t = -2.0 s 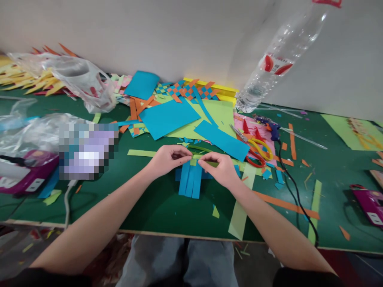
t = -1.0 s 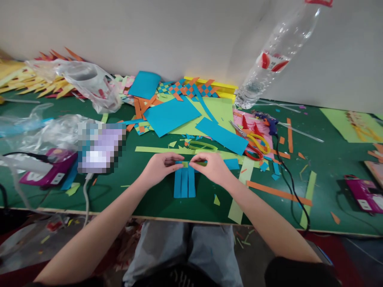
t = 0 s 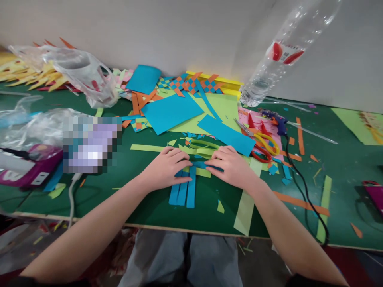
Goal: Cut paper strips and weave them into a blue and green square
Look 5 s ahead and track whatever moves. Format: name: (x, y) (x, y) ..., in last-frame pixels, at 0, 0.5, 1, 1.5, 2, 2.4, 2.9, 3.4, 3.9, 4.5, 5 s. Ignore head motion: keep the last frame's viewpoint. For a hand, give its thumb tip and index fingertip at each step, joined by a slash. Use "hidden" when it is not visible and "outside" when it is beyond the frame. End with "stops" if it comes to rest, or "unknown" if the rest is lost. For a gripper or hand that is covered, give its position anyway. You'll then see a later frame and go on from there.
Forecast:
blue and green paper weave: (184, 187) (182, 185) (182, 185) (182, 185) (182, 185) (182, 185) (182, 185) (182, 185) (182, 185) (182, 186) (195, 179)
green paper strip: (202, 151) (202, 151) (204, 146) (205, 145) (196, 149) (184, 156) (155, 133) (141, 129) (164, 147) (167, 150) (177, 141)
left hand: (191, 176)/(191, 165) (190, 171)/(188, 160) (180, 154)/(180, 156) (181, 153)/(185, 152) (188, 163)/(188, 140) (184, 156)/(184, 143) (148, 132)/(146, 125) (152, 135)/(155, 132) (170, 152)/(171, 157) (173, 156)/(172, 160) (170, 148)/(173, 147)
right hand: (208, 167)/(206, 164) (210, 157)/(210, 157) (214, 156)/(208, 153) (215, 155)/(209, 151) (207, 164)/(198, 153) (200, 169)/(191, 158) (194, 170)/(192, 162) (187, 169)/(186, 162) (186, 170)/(185, 164) (187, 169)/(184, 167) (200, 166)/(197, 163)

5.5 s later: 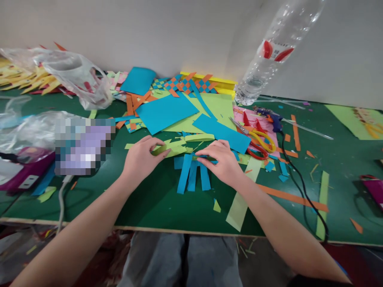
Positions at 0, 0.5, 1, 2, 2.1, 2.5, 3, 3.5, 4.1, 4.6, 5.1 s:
green paper strip: (168, 147) (154, 147) (167, 160) (166, 154) (166, 155) (165, 155) (166, 158) (169, 160) (170, 160) (174, 163) (186, 163)
left hand: (169, 151)/(164, 149) (172, 153)/(167, 156) (184, 168)/(180, 168) (183, 166)/(174, 163) (182, 166)/(173, 163) (182, 164)/(173, 162) (184, 168)/(174, 165) (185, 172)/(174, 168) (184, 169)/(180, 162) (185, 173)/(180, 169) (186, 179)/(181, 169)
right hand: (198, 158)/(195, 156) (199, 158)/(197, 155) (198, 155)/(197, 152) (187, 199)/(180, 161) (187, 198)/(181, 161) (190, 200)/(179, 165) (204, 186)/(195, 150) (195, 184)/(189, 149) (203, 158)/(198, 151) (197, 165)/(190, 155) (191, 187)/(191, 165)

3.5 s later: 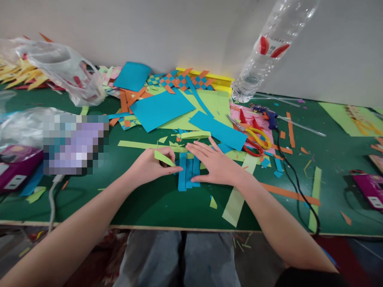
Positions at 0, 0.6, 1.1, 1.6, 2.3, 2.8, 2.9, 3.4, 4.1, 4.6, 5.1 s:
green paper strip: (165, 158) (166, 157) (170, 160) (182, 160) (179, 160) (181, 160) (181, 160) (190, 158) (191, 156) (193, 160) (184, 158)
left hand: (181, 169)/(170, 166) (180, 167)/(176, 160) (181, 171)/(176, 166) (182, 176)/(177, 166) (181, 175)/(178, 166) (181, 172)/(178, 165) (181, 171)/(177, 165) (180, 169)/(175, 165) (177, 167)/(174, 163) (179, 169)/(176, 160) (178, 173)/(175, 168)
right hand: (191, 181)/(185, 146) (199, 155)/(194, 149) (194, 162)/(186, 153) (187, 185)/(188, 162) (189, 167)/(186, 155) (186, 160)/(183, 155) (187, 159)/(183, 156) (187, 166)/(189, 160) (181, 181)/(187, 170) (183, 167)/(193, 168) (184, 160)/(196, 169)

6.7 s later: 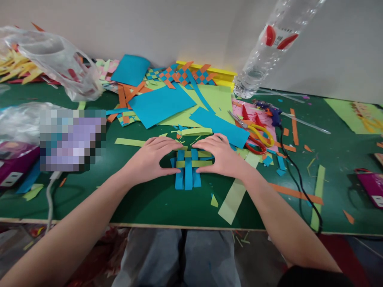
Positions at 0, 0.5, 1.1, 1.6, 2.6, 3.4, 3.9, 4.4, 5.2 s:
green paper strip: (197, 131) (197, 131) (197, 131) (197, 131) (197, 131) (203, 128) (193, 121) (182, 132) (145, 134)
left hand: (180, 170)/(183, 148) (178, 169)/(182, 152) (178, 167)/(182, 154) (178, 167)/(182, 157) (179, 165)/(181, 151) (177, 154)/(183, 146) (179, 158)/(177, 135) (169, 148)/(170, 144) (154, 132)/(157, 128)
right hand: (195, 171)/(192, 148) (199, 168)/(194, 152) (199, 167)/(193, 152) (198, 167)/(194, 154) (200, 154)/(199, 146) (218, 138)/(205, 120) (192, 178)/(183, 136) (178, 189)/(177, 143) (197, 151)/(191, 144)

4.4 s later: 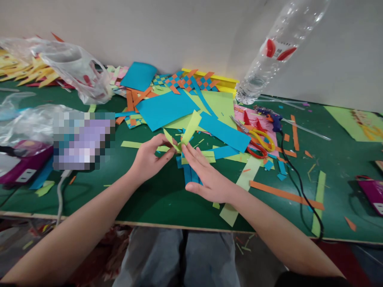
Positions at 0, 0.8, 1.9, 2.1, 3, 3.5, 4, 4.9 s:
blue and green paper weave: (191, 170) (191, 170) (193, 170) (194, 170) (193, 164) (193, 162) (193, 164) (188, 161)
green paper strip: (200, 160) (200, 160) (197, 162) (196, 162) (196, 156) (190, 154) (188, 151) (186, 147)
green paper strip: (187, 136) (152, 136) (160, 140) (166, 143) (168, 157) (180, 155) (195, 155) (187, 146)
left hand: (174, 150)/(175, 147) (161, 135)/(163, 131) (160, 141)/(160, 139) (164, 143)/(166, 137) (182, 163)/(188, 148) (183, 163)/(185, 147) (181, 163)/(182, 158) (178, 159)/(177, 149)
right hand: (182, 189)/(182, 145) (200, 154)/(195, 147) (195, 163)/(198, 158) (195, 163)/(199, 161) (196, 157)/(200, 152) (193, 166)/(192, 152) (191, 172)/(190, 152) (188, 166)/(187, 151)

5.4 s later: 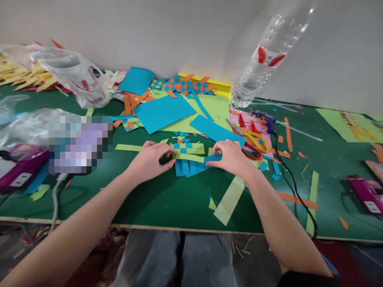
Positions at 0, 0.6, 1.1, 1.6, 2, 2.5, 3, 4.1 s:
blue and green paper weave: (188, 159) (185, 159) (183, 152) (183, 151) (183, 151) (183, 151) (183, 151) (189, 162)
green paper strip: (191, 151) (191, 150) (186, 144) (186, 143) (186, 143) (186, 143) (186, 143) (186, 150)
green paper strip: (189, 157) (187, 153) (182, 149) (182, 149) (182, 149) (182, 148) (182, 148) (191, 156)
wide blue paper strip: (212, 161) (213, 162) (210, 152) (212, 149) (246, 131) (264, 119) (238, 131) (238, 131)
left hand: (173, 160)/(174, 155) (171, 159)/(167, 155) (171, 157)/(169, 151) (171, 156)/(168, 149) (171, 156)/(168, 149) (171, 156)/(169, 149) (170, 154)/(169, 149) (177, 158)/(180, 146)
right hand: (205, 164)/(215, 156) (219, 161)/(222, 153) (215, 153)/(216, 141) (221, 149)/(222, 143) (249, 122)/(250, 123) (256, 121)/(255, 127) (236, 127)/(229, 129) (191, 175)/(195, 166)

